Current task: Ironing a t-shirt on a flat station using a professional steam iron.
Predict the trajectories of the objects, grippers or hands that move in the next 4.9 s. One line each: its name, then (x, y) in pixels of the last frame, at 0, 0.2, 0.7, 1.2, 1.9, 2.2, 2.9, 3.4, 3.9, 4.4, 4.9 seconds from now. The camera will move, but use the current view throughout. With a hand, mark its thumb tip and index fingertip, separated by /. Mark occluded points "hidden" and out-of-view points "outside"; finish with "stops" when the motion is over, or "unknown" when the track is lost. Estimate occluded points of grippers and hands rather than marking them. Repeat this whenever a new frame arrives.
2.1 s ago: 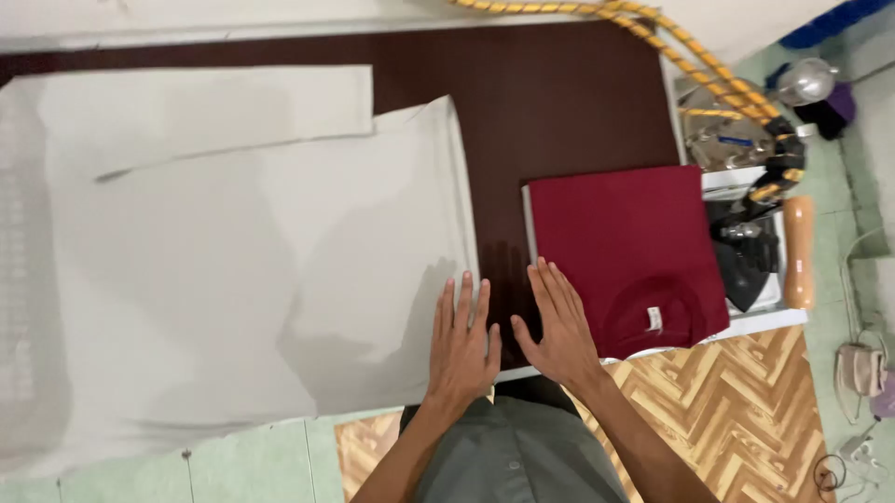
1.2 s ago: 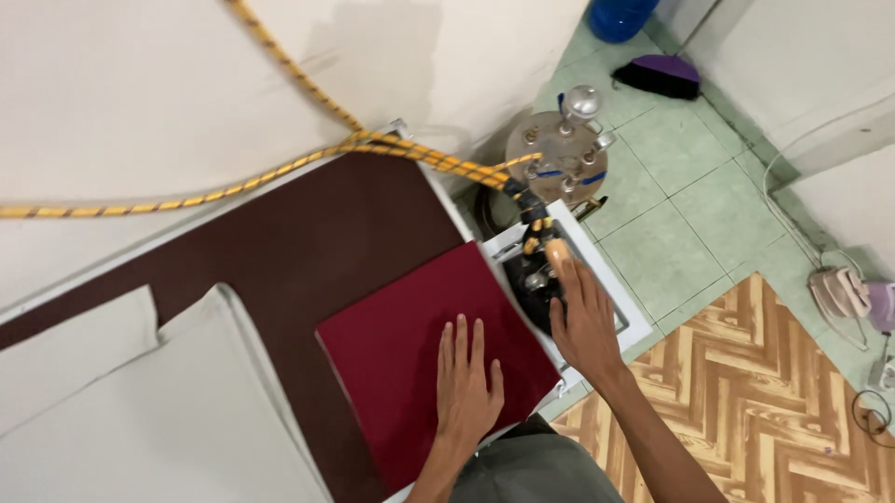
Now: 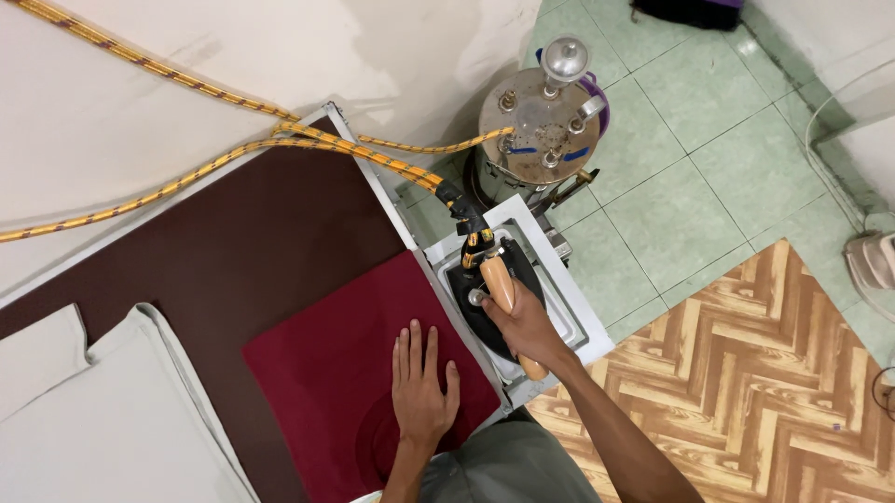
black steam iron with wooden handle: (501, 299) (500, 302) (493, 310) (438, 344) (302, 481) outside outside outside outside outside outside
left hand: (449, 361)/(432, 330) (447, 363)/(431, 332) (442, 367)/(426, 334) (409, 398)/(378, 359) (320, 493)/(286, 463) outside/(271, 500) outside outside outside outside outside
right hand: (483, 301)/(489, 293) (484, 303)/(492, 299) (481, 306)/(490, 299) (440, 327)/(454, 315) (326, 425)/(343, 406) (307, 433)/(327, 423) (240, 477)/(259, 464) (180, 488)/(204, 477) outside outside outside

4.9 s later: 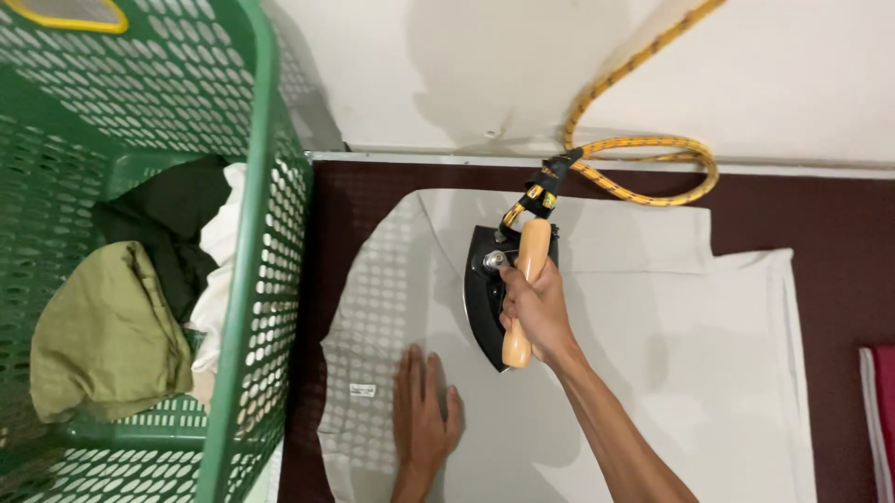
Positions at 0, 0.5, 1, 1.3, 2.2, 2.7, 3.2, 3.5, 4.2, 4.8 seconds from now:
black steam iron with wooden handle: (512, 286) (452, 248) (403, 236) (392, 239) (400, 293) (370, 299) (366, 300) (377, 295) (464, 262) (521, 250)
left hand: (449, 387)/(427, 352) (440, 392)/(420, 359) (455, 400)/(437, 373) (460, 402)/(446, 378) (446, 412)/(430, 383) (459, 445)/(444, 419) unknown
right hand: (503, 270)/(516, 266) (442, 234)/(456, 236) (390, 221)/(403, 226) (379, 224)/(392, 231) (390, 284)/(405, 285) (357, 289)/(370, 290) (353, 291)/(364, 292) (366, 286)/(380, 283) (455, 247)/(466, 249) (513, 237)/(524, 240)

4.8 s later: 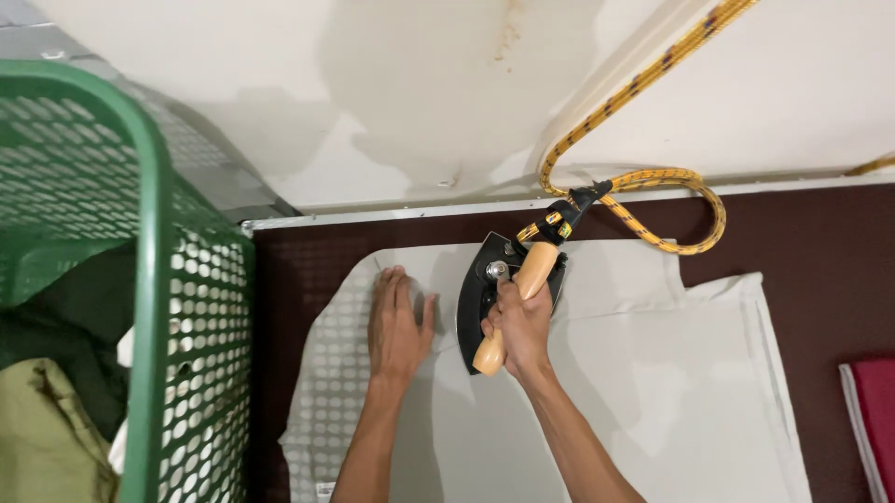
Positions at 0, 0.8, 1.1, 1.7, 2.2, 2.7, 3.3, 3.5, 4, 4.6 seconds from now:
black steam iron with wooden handle: (512, 296) (625, 273) (683, 271) (783, 278) (829, 281) (841, 282) (874, 291) (871, 297) (785, 329) (559, 381)
left hand: (428, 297)/(406, 277) (513, 275)/(494, 237) (531, 273)/(511, 236) (561, 271)/(542, 235) (564, 275)/(545, 239) (560, 277)/(539, 244) (565, 282)/(542, 249) (563, 281)/(540, 250) (555, 315)/(525, 279) (424, 409)/(402, 376)
right hand: (502, 283)/(514, 286) (615, 257)/(626, 262) (675, 255)/(688, 261) (776, 262)/(786, 263) (819, 269)/(828, 267) (833, 274)/(834, 271) (868, 280)/(876, 277) (868, 287)/(872, 282) (776, 320)/(783, 315) (542, 374)/(554, 367)

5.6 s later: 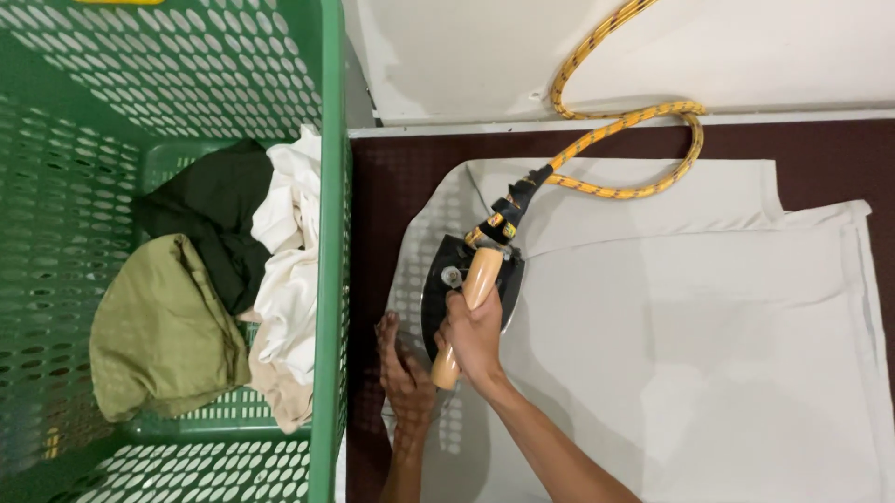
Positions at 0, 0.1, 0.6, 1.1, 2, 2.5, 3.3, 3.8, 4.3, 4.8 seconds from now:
black steam iron with wooden handle: (470, 305) (484, 303) (565, 294) (665, 278) (814, 260) outside outside outside outside outside
left hand: (408, 345)/(394, 316) (413, 342)/(396, 314) (465, 330)/(438, 303) (553, 315)/(526, 279) (656, 290)/(635, 249) (720, 280)/(701, 235) (768, 280)/(747, 237) (775, 280)/(756, 239) (767, 284)/(748, 240) (679, 313)/(656, 273)
right hand: (450, 291)/(465, 289) (464, 293)/(479, 292) (548, 281)/(563, 281) (649, 264)/(664, 263) (802, 245)/(815, 246) (890, 232)/outside outside outside outside outside

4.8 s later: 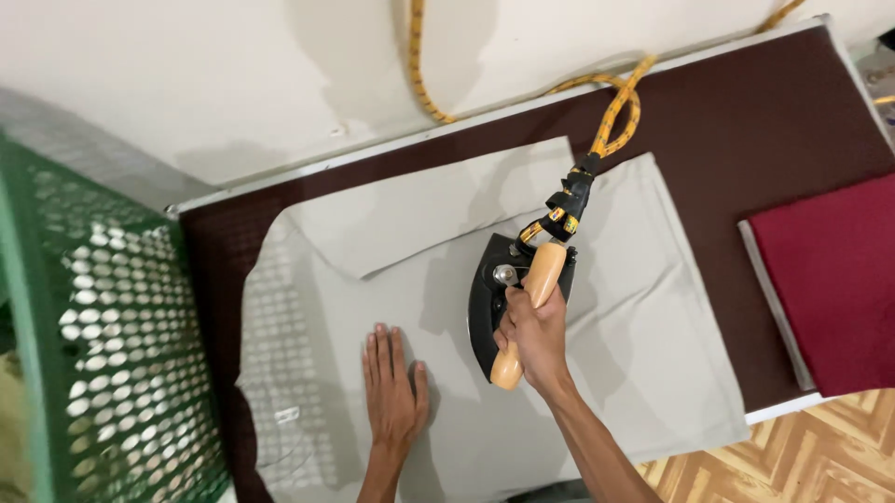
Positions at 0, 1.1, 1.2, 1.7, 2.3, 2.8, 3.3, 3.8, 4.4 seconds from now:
black steam iron with wooden handle: (522, 305) (315, 401) (319, 395) (380, 371) (479, 350) (538, 341) (598, 329) (647, 316) (695, 308)
left hand: (416, 362)/(391, 331) (287, 461)/(266, 425) (287, 454)/(267, 422) (324, 428)/(296, 400) (392, 406)/(365, 375) (445, 393)/(418, 360) (492, 385)/(466, 351) (499, 376)/(469, 344) (516, 373)/(475, 341)
right hand: (511, 291)/(524, 287) (299, 394)/(310, 390) (306, 391)/(316, 387) (368, 360)/(380, 359) (467, 337)/(479, 337) (524, 328)/(536, 329) (586, 314)/(597, 314) (636, 301)/(646, 303) (683, 300)/(691, 292)

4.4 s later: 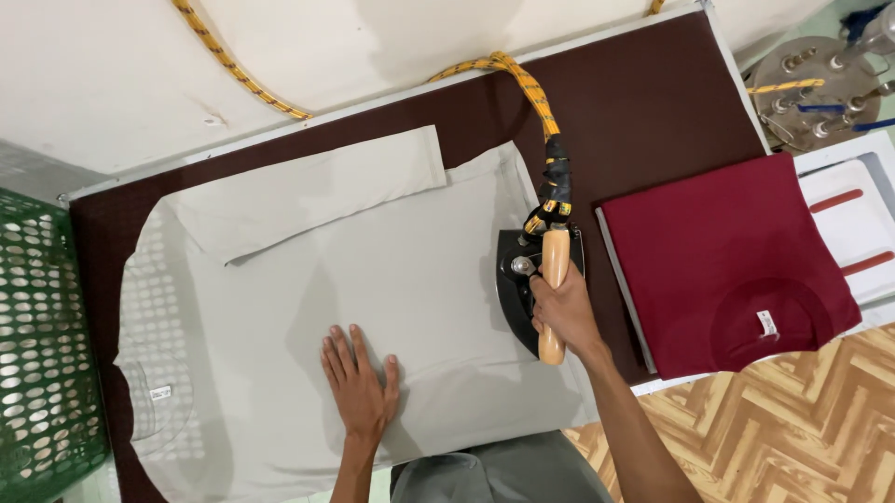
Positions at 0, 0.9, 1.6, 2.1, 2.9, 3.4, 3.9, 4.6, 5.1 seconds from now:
black steam iron with wooden handle: (543, 286) (457, 311) (308, 364) (240, 394) (317, 397) (386, 379) (454, 363) (512, 346) (527, 343)
left hand: (390, 356)/(350, 327) (384, 361)/(358, 327) (253, 424)/(229, 394) (206, 450)/(187, 422) (243, 438)/(218, 407) (306, 412)/(282, 379) (365, 396)/(337, 360) (409, 373)/(381, 339) (396, 378)/(371, 344)
right hand: (531, 279)/(540, 271) (441, 306)/(453, 296) (298, 354)/(309, 344) (227, 384)/(240, 379) (304, 387)/(315, 382) (373, 366)/(384, 363) (441, 350)/(454, 347) (501, 338)/(509, 333) (518, 334)/(525, 329)

